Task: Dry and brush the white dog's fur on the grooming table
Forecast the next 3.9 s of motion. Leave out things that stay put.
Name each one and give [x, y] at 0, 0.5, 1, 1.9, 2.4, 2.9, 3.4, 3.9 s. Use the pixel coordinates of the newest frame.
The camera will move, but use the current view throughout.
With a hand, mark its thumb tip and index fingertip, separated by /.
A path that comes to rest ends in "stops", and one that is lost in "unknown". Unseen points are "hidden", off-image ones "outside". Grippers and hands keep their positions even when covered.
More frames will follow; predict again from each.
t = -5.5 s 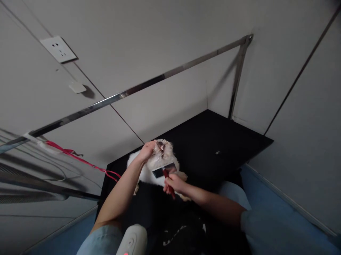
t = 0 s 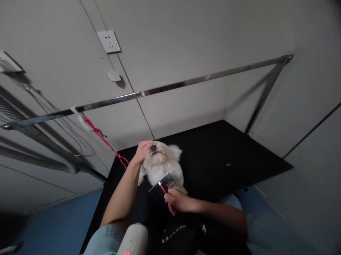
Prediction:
red-handled slicker brush: [164, 188] [158, 173] [160, 160] [170, 172] [168, 193] [165, 193] [175, 172] [176, 185]
small white dog: [163, 167] [163, 167] [162, 167] [170, 162] [170, 167] [170, 170] [172, 167] [176, 168]
left hand: [154, 141]/[147, 149] [150, 144]/[145, 151] [151, 141]/[146, 148] [170, 132]/[164, 142] [169, 134]/[163, 144] [172, 136]/[167, 146] [175, 136]/[171, 145] [176, 137]/[172, 146]
right hand: [162, 188]/[165, 193] [160, 180]/[162, 186] [162, 172]/[166, 176] [169, 179]/[170, 184] [166, 193]/[167, 198] [166, 194]/[167, 201] [172, 180]/[173, 188] [172, 185]/[173, 193]

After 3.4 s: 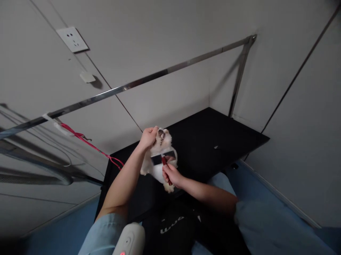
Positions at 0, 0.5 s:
red-handled slicker brush: [165, 162] [167, 173]

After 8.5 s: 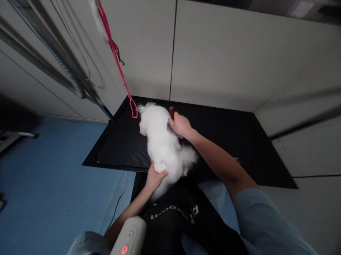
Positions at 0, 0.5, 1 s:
red-handled slicker brush: [173, 118] [161, 149] hidden
left hand: [166, 170]/[161, 162] [166, 176]/[165, 166] [169, 177]/[170, 168]
right hand: [165, 125]/[167, 127] [155, 131]/[159, 132] unknown

